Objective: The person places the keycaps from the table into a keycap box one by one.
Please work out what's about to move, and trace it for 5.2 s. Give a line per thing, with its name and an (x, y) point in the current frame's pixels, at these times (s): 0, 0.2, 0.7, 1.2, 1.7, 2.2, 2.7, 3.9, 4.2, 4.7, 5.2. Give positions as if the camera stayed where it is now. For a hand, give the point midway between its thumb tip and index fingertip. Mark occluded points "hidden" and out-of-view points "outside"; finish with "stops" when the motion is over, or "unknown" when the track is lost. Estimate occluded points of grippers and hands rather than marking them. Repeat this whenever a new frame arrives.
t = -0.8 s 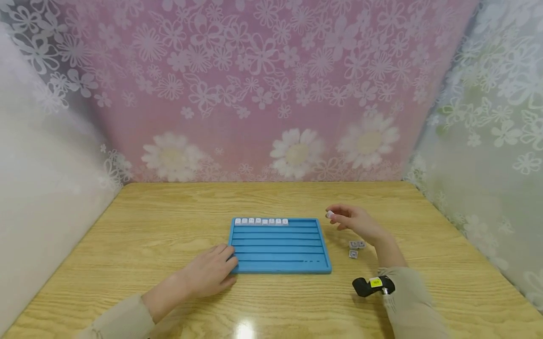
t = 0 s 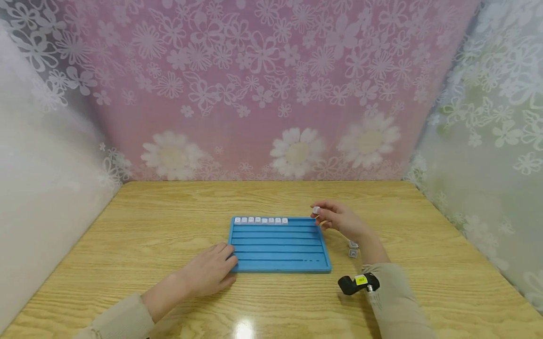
white keycap: (316, 210) (314, 210) (311, 213) (307, 214) (302, 214) (294, 218) (292, 220) stops
right hand: (319, 208) (316, 206) (313, 208) (310, 213) (305, 214) (299, 219) (298, 220) (297, 222) (297, 222) (305, 219) (332, 218)

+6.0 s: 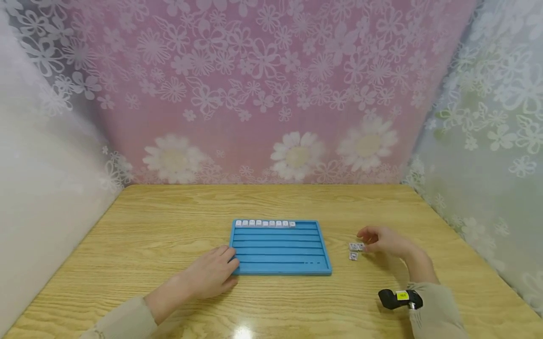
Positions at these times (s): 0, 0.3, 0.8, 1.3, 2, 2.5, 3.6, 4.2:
white keycap: (361, 246) (361, 247) (361, 246) (361, 240) (349, 229) (335, 226) (316, 227) (312, 227)
right hand: (363, 243) (363, 248) (361, 248) (362, 240) (350, 227) (337, 225) (319, 226) (315, 225)

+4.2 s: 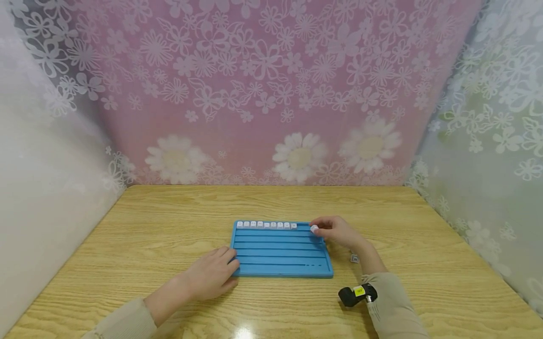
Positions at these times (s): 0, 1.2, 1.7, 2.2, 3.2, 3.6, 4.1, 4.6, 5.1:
white keycap: (314, 229) (312, 224) (313, 223) (312, 224) (312, 223) (313, 224) (311, 218) (307, 217) (304, 221)
right hand: (316, 227) (313, 224) (314, 222) (315, 224) (314, 222) (315, 222) (313, 219) (311, 217) (308, 221)

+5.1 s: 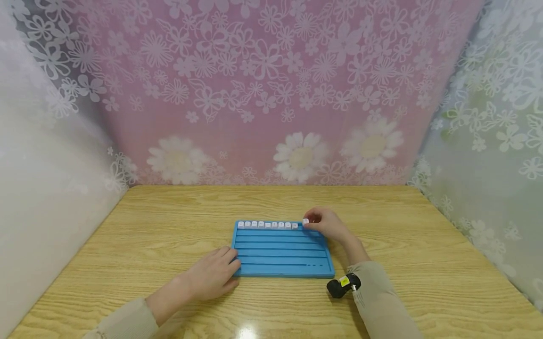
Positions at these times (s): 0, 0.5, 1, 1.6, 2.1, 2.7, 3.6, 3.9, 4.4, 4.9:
white keycap: hidden hidden hidden hidden (355, 250) (355, 250) (353, 243) (351, 236) (346, 235) (341, 233)
right hand: (309, 221) (307, 225) (307, 225) (306, 226) (324, 219) (357, 236) (355, 244) (354, 238) (349, 237) (343, 234)

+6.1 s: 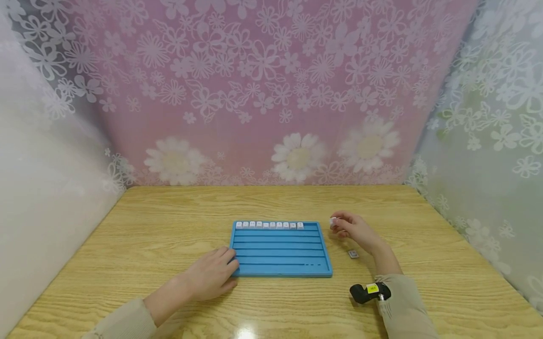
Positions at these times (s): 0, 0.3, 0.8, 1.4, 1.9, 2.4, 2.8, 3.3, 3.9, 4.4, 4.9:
white keycap: (333, 220) (331, 221) (324, 221) (317, 221) (313, 219) (310, 223) stops
right hand: (336, 218) (335, 218) (330, 220) (323, 218) (321, 217) (317, 219) (315, 220) stops

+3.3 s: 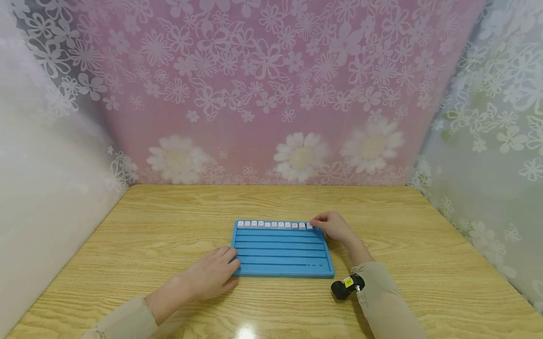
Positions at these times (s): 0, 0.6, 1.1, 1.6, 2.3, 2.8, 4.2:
right hand: (317, 221) (318, 222) (317, 221) (316, 224) (315, 225) (315, 224) (357, 254)

